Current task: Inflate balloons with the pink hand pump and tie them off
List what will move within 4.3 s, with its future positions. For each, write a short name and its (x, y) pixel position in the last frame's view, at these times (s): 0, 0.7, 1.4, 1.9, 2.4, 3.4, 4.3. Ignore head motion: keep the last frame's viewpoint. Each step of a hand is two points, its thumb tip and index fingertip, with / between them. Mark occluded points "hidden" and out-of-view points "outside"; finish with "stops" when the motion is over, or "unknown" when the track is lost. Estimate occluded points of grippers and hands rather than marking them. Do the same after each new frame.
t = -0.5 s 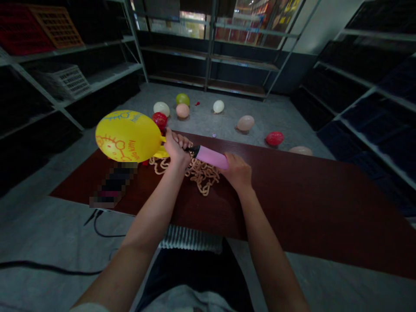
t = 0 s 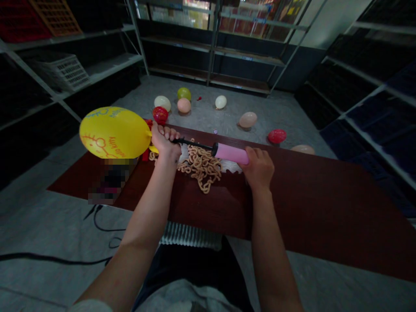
yellow Hello Kitty balloon: (115, 133) (110, 123) (127, 134) (106, 128) (99, 130) (131, 137) (104, 127)
pink hand pump: (221, 152) (217, 151) (209, 151) (219, 151) (226, 150) (211, 151) (222, 154)
left hand: (155, 121)/(160, 134) (153, 118)/(163, 134) (166, 121)/(174, 136) (155, 121)/(163, 134) (144, 117)/(152, 131) (166, 121)/(176, 138) (148, 117)/(159, 132)
right hand: (241, 158)/(245, 149) (235, 159)/(239, 152) (221, 159)/(227, 150) (238, 157)/(244, 149) (244, 157)/(249, 150) (223, 159)/(230, 152) (237, 163)/(240, 154)

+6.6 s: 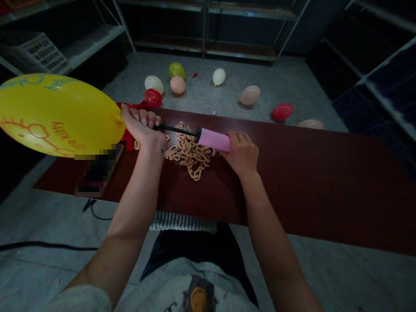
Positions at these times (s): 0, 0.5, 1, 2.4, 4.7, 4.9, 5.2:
yellow Hello Kitty balloon: (60, 115) (91, 98) (84, 109) (89, 78) (98, 88) (63, 65) outside
left hand: (122, 104)/(135, 119) (145, 101)/(160, 119) (135, 101)/(150, 117) (158, 101)/(167, 124) (166, 87)/(172, 100) (140, 73)/(142, 88) (88, 16)/(96, 38)
right hand: (224, 146)/(226, 135) (209, 148)/(214, 139) (213, 145)/(220, 136) (209, 155)/(216, 147) (210, 152)/(218, 141) stops

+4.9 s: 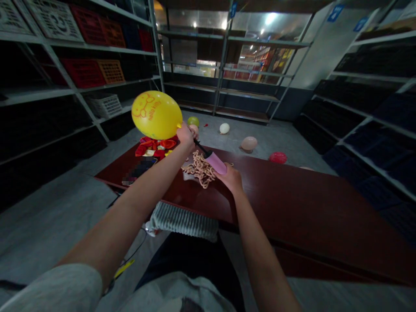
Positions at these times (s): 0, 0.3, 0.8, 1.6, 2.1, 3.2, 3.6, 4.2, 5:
yellow Hello Kitty balloon: (157, 115) (123, 81) (180, 60) (172, 107) (131, 120) (193, 97) (173, 104) (172, 101) (170, 97)
pink hand pump: (213, 160) (212, 157) (225, 155) (218, 161) (207, 164) (226, 159) (220, 161) (207, 165) (220, 155)
left hand: (185, 121)/(185, 128) (175, 102)/(177, 109) (211, 95)/(214, 108) (201, 128)/(203, 137) (172, 128)/(171, 137) (215, 123)/(218, 133) (200, 128)/(203, 139) unknown

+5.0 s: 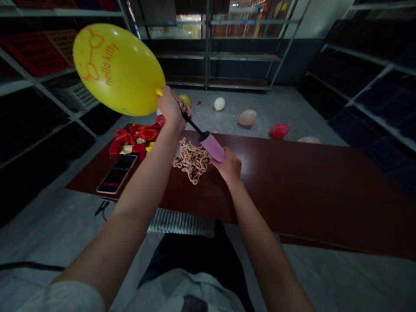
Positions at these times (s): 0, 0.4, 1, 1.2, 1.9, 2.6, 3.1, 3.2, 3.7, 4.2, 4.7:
yellow Hello Kitty balloon: (119, 70) (144, 70) (107, 141) (96, 140) (48, 29) (114, 104) (95, 142) (77, 147) outside (128, 67) (125, 132)
pink hand pump: (209, 143) (214, 148) (192, 159) (191, 160) (204, 146) (206, 152) (192, 158) (189, 159) (197, 152) (209, 151) (201, 161)
left hand: (171, 91)/(173, 99) (187, 107)/(191, 120) (152, 129)/(154, 143) (139, 131)/(141, 143) (147, 79)/(154, 95) (174, 118)/(177, 129) (147, 136)/(147, 145) (133, 132)/(136, 143) (118, 90)/(126, 104) (181, 111)/(187, 124) (168, 133)/(168, 142)
right hand: (213, 156)/(220, 152) (214, 156)/(220, 152) (201, 167)/(207, 158) (201, 167)/(207, 158) (210, 158)/(217, 152) (209, 161)/(216, 152) (201, 167)/(207, 157) (201, 167)/(206, 156) (205, 162)/(212, 154) (211, 159)/(218, 153) (207, 170)/(212, 160)

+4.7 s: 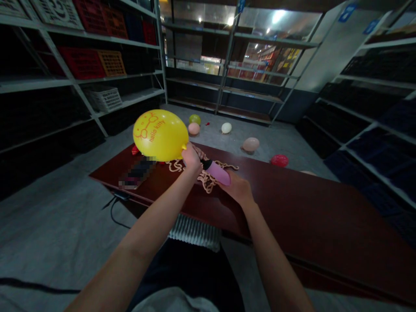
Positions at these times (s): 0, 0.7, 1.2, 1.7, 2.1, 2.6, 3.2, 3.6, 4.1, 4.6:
yellow Hello Kitty balloon: (161, 135) (122, 121) (181, 72) (167, 98) (129, 106) (130, 63) (188, 95) (153, 104) (143, 63) hidden
pink hand pump: (216, 172) (229, 170) (225, 161) (223, 160) (216, 162) (223, 160) (228, 161) (217, 160) (219, 157) (226, 160)
left hand: (193, 143)/(193, 150) (172, 119)/(177, 134) (209, 119)/(212, 136) (205, 121)/(208, 137) (179, 121)/(182, 134) (194, 96)/(194, 115) (220, 122)/(218, 135) (190, 120)/(190, 132) (181, 85)/(187, 101) unknown
right hand: (219, 182)/(224, 173) (234, 182)/(237, 174) (219, 169)/(225, 164) (222, 169)/(226, 165) (221, 171)/(224, 165) (222, 171)/(226, 168) (224, 170)/(228, 167) (218, 171)/(224, 166) (218, 171)/(224, 166) (222, 167)/(229, 166)

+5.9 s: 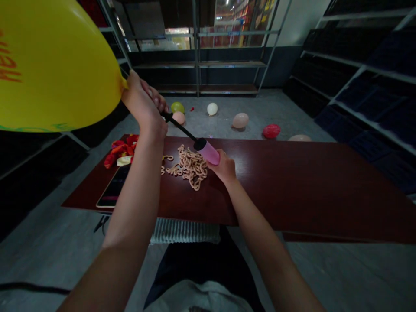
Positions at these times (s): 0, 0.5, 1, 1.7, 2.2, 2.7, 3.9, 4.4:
yellow Hello Kitty balloon: (52, 66) (174, 33) (91, 84) outside (191, 19) (55, 21) (189, 27) (94, 81)
pink hand pump: (204, 148) (212, 148) (199, 154) (194, 156) (214, 148) (200, 151) (212, 147) (193, 154)
left hand: (130, 74)/(143, 93) (195, 106)/(198, 116) (164, 118)/(165, 127) (115, 80)/(123, 104) (200, 101)/(203, 114) (162, 110)/(164, 123) (200, 100)/(201, 111) (154, 119)/(153, 127)
right hand: (206, 161)/(213, 156) (209, 157)/(216, 154) (204, 164)/(210, 157) (202, 167)/(205, 156) (209, 157)/(216, 154) (204, 162)/(210, 153) (207, 156)/(214, 153) (200, 164)/(204, 156)

